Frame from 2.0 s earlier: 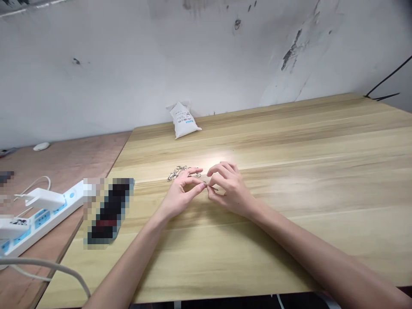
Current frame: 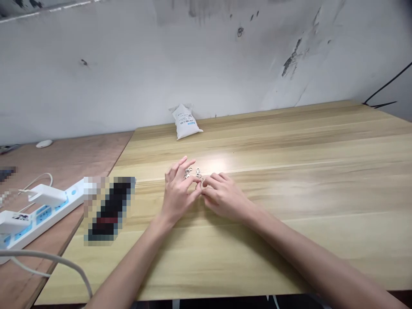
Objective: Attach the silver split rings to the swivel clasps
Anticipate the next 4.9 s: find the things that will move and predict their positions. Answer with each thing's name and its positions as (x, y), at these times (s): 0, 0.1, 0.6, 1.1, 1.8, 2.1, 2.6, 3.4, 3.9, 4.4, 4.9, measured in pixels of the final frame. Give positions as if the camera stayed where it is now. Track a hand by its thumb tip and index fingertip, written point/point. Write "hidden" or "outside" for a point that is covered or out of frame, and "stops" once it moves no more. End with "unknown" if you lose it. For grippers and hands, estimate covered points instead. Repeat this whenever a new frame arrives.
silver split ring: (201, 183) (200, 184) (208, 196) stops
silver swivel clasp: (203, 183) (202, 183) (214, 179) (216, 180) hidden hidden hidden hidden hidden hidden hidden
silver split ring: hidden hidden (197, 175) (204, 182) (203, 185) (201, 183) (204, 188) (205, 187) (207, 185) (203, 184) (200, 182)
silver swivel clasp: (198, 173) (198, 173) (198, 176) (207, 185) (206, 184) (202, 184) (205, 187) (207, 187) (208, 184) (204, 185) (205, 183)
left hand: (197, 182)/(199, 185) (197, 185)/(198, 187) (196, 178)/(202, 175) (201, 181)/(202, 184) (202, 184)/(203, 189) (202, 182)/(202, 187) (203, 186)/(204, 193) (205, 189)/(206, 193) (202, 186)/(207, 187) (199, 185)/(201, 187) (198, 183)/(199, 185)
right hand: (206, 191)/(205, 194) (206, 193)/(205, 195) (215, 181)/(215, 182) (210, 185)/(206, 178) (208, 182)/(211, 191) (205, 189)/(204, 184) (208, 187)/(209, 194) (210, 185)/(209, 189) (210, 183)/(211, 190) (207, 186)/(208, 192) (213, 185)/(207, 188)

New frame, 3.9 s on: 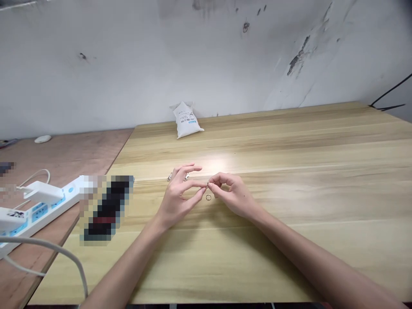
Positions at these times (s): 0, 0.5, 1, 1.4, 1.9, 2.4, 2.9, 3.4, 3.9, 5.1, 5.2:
silver swivel clasp: (209, 186) (205, 186) (205, 184) (208, 187) (208, 186) (214, 179) (216, 179) (215, 178) (214, 179) hidden hidden
left hand: (203, 188)/(208, 189) (199, 186)/(201, 188) (198, 183)/(199, 186) (200, 189)/(202, 192) (202, 193)/(202, 196) (206, 196)/(210, 194) (209, 192)/(213, 191) (207, 196)/(213, 193) (175, 211)/(184, 204) (204, 182)/(205, 182) (203, 184)/(205, 183)
right hand: (210, 185)/(211, 192) (207, 188)/(208, 193) (214, 186)/(208, 189) (211, 186)/(210, 187) (212, 185)/(210, 191) (220, 178)/(217, 180) (221, 178)/(218, 180) (219, 178)/(217, 180) (218, 180)/(216, 183) (210, 182)/(210, 190) (210, 181)/(211, 190)

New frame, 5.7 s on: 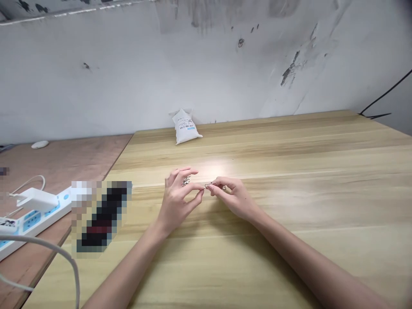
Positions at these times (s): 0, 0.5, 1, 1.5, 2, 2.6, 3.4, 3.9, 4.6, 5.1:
silver split ring: (205, 187) (206, 189) (208, 190) (202, 189) (200, 197) hidden hidden hidden hidden hidden
silver swivel clasp: (209, 185) (209, 187) (210, 187) (206, 188) (202, 199) (211, 186) hidden hidden hidden hidden
silver split ring: hidden hidden hidden hidden hidden hidden (192, 183) (204, 199) (203, 193) (203, 195)
silver swivel clasp: hidden hidden hidden hidden hidden hidden (193, 184) (206, 202) stops
left hand: (200, 188)/(203, 190) (204, 190)/(204, 194) (204, 191)/(207, 191) (199, 190)/(201, 193) (197, 193)/(199, 199) (181, 186)/(182, 187) (191, 187)/(190, 188) (204, 199)/(205, 200) (200, 193)/(204, 193) (198, 193)/(203, 196)
right hand: (210, 186)/(213, 197) (211, 188)/(212, 196) (208, 190)/(209, 195) (210, 190)/(208, 193) (205, 205)/(201, 211) (213, 191)/(212, 195) (211, 191)/(208, 193) (206, 198)/(203, 209) (206, 194)/(202, 198) (206, 196)/(208, 201)

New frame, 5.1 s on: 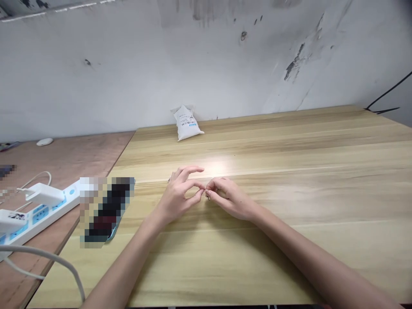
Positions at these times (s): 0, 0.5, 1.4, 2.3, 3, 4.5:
silver split ring: (205, 190) (200, 183) hidden (189, 193) stops
silver swivel clasp: (207, 194) (203, 184) hidden (210, 189) hidden hidden
left hand: (200, 188)/(204, 191) (196, 181)/(198, 182) (199, 192)/(205, 193) (187, 178)/(188, 180) (202, 184)/(203, 186) (205, 185)/(205, 191)
right hand: (208, 191)/(209, 196) (206, 191)/(208, 194) (207, 199)/(203, 206) (211, 189)/(212, 195) (206, 188)/(209, 197) (207, 189)/(203, 188)

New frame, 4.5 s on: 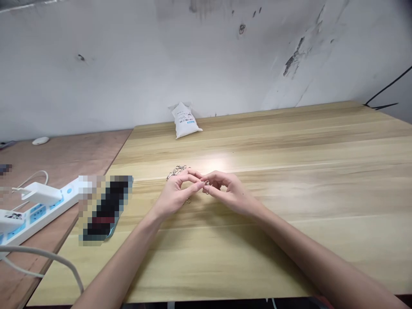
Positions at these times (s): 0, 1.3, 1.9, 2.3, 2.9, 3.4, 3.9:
right hand: (205, 187)/(201, 185) (206, 185)/(203, 182) (207, 186)/(202, 187) (212, 183)/(208, 188) (210, 183)/(208, 188) (210, 185)/(206, 189) (210, 187)/(200, 182)

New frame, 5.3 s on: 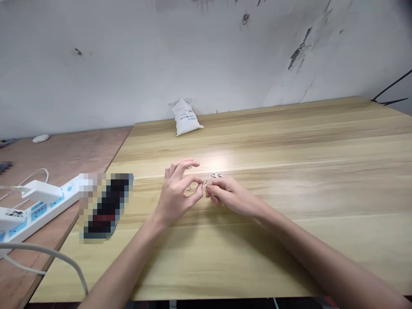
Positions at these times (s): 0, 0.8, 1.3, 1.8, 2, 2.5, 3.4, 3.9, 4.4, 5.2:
silver split ring: (205, 183) (203, 183) (203, 181) (199, 178) (196, 175) (186, 192) (186, 192) (186, 192) (186, 192) hidden
silver swivel clasp with ring: hidden hidden hidden hidden hidden hidden hidden (186, 170) (203, 183) (204, 187)
left hand: (199, 184)/(202, 186) (201, 185)/(200, 189) (198, 182)/(199, 187) (195, 179)/(196, 183) (191, 176)/(192, 179) (172, 184)/(175, 185) (182, 170)/(182, 171) (185, 171)/(186, 172) (199, 178)/(205, 179) (200, 185)/(204, 188)
right hand: (208, 188)/(212, 199) (206, 186)/(207, 182) (215, 181)/(218, 188) (207, 190)/(217, 202) (205, 192)/(215, 204) (215, 179)/(211, 180) (214, 182)/(214, 186) (214, 183)/(213, 187) (208, 185)/(201, 181) (209, 187)/(209, 194)

